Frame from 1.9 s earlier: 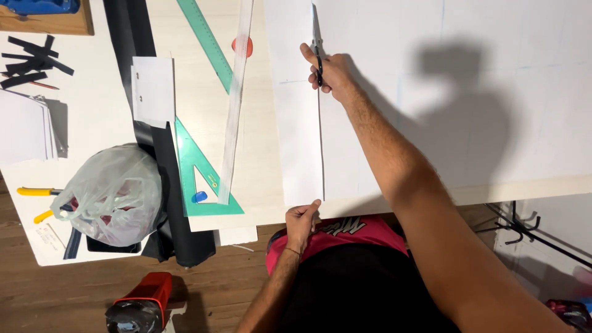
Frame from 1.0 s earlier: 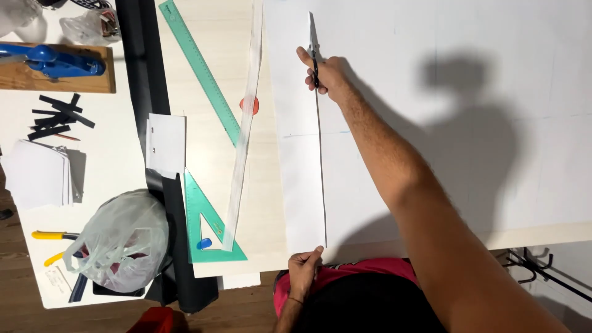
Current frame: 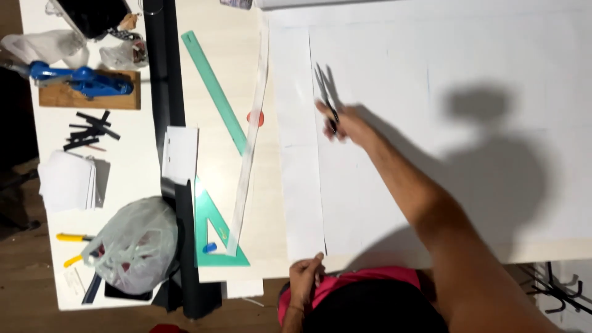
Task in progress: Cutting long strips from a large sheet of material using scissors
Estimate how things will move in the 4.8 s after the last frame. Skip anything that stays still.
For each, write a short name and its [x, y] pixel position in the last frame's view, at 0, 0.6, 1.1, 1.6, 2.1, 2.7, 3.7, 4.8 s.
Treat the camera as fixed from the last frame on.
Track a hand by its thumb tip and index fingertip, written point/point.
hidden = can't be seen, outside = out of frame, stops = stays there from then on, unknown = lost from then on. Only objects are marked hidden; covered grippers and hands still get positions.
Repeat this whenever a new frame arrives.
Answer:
black-handled scissors: [329, 104] [399, 314] [375, 304] [374, 295] [371, 293] [371, 292] [369, 290] [369, 284]
long white paper strip: [298, 143] [315, 256] stops
large white paper sheet: [458, 139] [458, 139] [458, 139] [458, 139] [480, 312] [473, 308] [477, 318] [478, 307]
left hand: [322, 255]/[321, 273] [339, 277]/[330, 270] [341, 260]/[337, 259] [355, 266]/[355, 268] [359, 263]/[357, 264] [359, 263]/[358, 265] [360, 266]/[358, 268] [356, 263]/[356, 272]
right hand: [316, 105]/[327, 128] [392, 323]/outside [367, 313]/[368, 323] [367, 306]/[370, 315] [363, 302]/[367, 311] [361, 304]/[367, 314] [358, 301]/[365, 313] [357, 293]/[364, 305]

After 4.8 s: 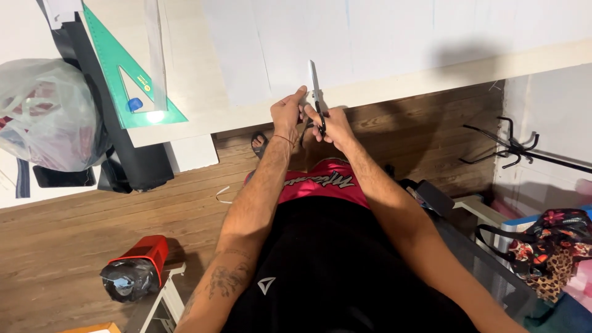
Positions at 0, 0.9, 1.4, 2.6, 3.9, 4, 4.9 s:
black-handled scissors: [316, 97] [313, 77] [313, 55] outside outside outside outside
long white paper strip: hidden [287, 47] [284, 25] [279, 3] outside outside outside
large white paper sheet: [426, 35] outside stops
left hand: [305, 88]/[306, 100] [304, 91]/[305, 101] [306, 88]/[306, 99] [306, 87]/[307, 99] [305, 81]/[301, 101] [305, 83]/[303, 101] [303, 74]/[299, 95]
right hand: [303, 107]/[313, 126] [301, 85]/[310, 103] [299, 62]/[311, 84] outside/[304, 27] outside outside outside

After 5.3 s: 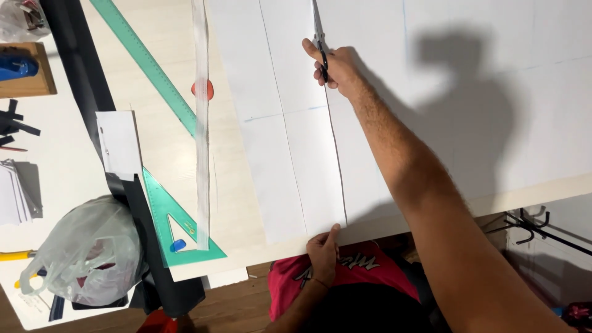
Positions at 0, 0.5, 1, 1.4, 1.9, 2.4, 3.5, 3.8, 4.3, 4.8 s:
black-handled scissors: [320, 42] [315, 11] outside outside [427, 108] [488, 240] [416, 266] [412, 262] [413, 270] [404, 257]
long white paper strip: [306, 110] [303, 105] [303, 103] [304, 102] [332, 127] [430, 276] [398, 312] stops
left hand: [337, 225]/[336, 246] [336, 223]/[336, 243] [337, 222]/[335, 245] [337, 222]/[336, 245] [340, 241]/[339, 255] [343, 242]/[296, 220] [331, 240]/[323, 225] [331, 239]/[322, 225] [331, 246]/[325, 241] [365, 231]/[350, 223]
right hand: [302, 43]/[318, 66] [294, 9]/[311, 35] outside/[311, 12] outside/[312, 0] [408, 122]/[410, 143] [471, 259]/[467, 248] [405, 285]/[401, 283] [401, 281]/[395, 278] [408, 280]/[399, 288] [398, 269]/[395, 277]

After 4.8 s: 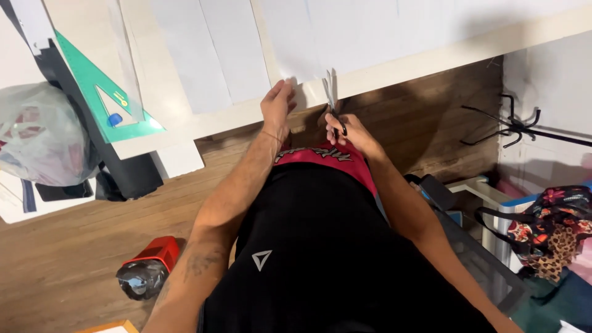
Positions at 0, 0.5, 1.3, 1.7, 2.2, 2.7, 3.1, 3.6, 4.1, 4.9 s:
black-handled scissors: [332, 105] [327, 92] [326, 93] [325, 90] [322, 85] [318, 78] [317, 68] [318, 55] [317, 43] [311, 20]
long white paper strip: hidden hidden hidden hidden hidden hidden hidden [288, 34] [287, 32] [284, 17]
large white paper sheet: [407, 26] [394, 31] [387, 36] [387, 37] [390, 30] [398, 24] [404, 15] outside stops
left hand: [290, 82]/[282, 84] [308, 77]/[306, 89] [308, 76]/[309, 87] [313, 77]/[315, 84] [312, 77]/[312, 87] [309, 79]/[309, 89] [311, 79]/[311, 88] stops
right hand: [324, 115]/[327, 131] [319, 106]/[325, 121] [316, 107]/[325, 122] [315, 104]/[322, 117] [308, 95]/[320, 112] [304, 87]/[316, 103] [303, 75]/[315, 93] [302, 61]/[317, 81] [300, 47]/[316, 69] [293, 24]/[310, 47]

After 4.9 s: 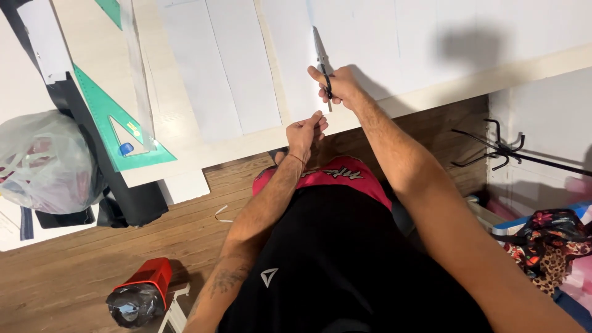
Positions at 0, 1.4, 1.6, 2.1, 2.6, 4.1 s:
black-handled scissors: [323, 63] [317, 25] [316, 19] outside [320, 0] outside
long white paper strip: [296, 57] [293, 48] [294, 45] [293, 29] outside outside
left hand: [321, 112]/[322, 119] [321, 110]/[322, 118] [322, 109]/[323, 117] [324, 108]/[324, 114] [326, 97]/[303, 95] [346, 69]/[310, 36]
right hand: [307, 66]/[321, 86] [301, 26]/[314, 48] [299, 21]/[314, 44] [300, 5]/[315, 27] [305, 2]/[320, 30] outside

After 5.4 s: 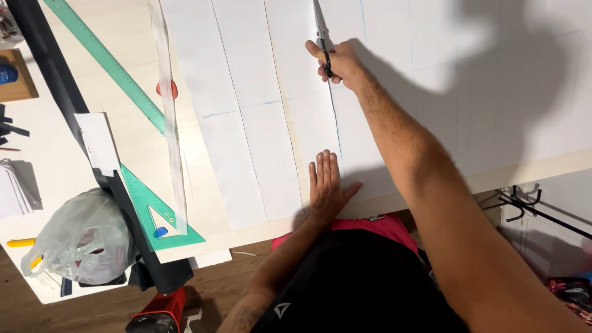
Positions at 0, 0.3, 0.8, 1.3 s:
black-handled scissors: [323, 39] [322, 28] [319, 6] outside
right hand: [305, 44]/[320, 62] [304, 32]/[320, 51] [300, 9]/[318, 31] outside/[313, 11]

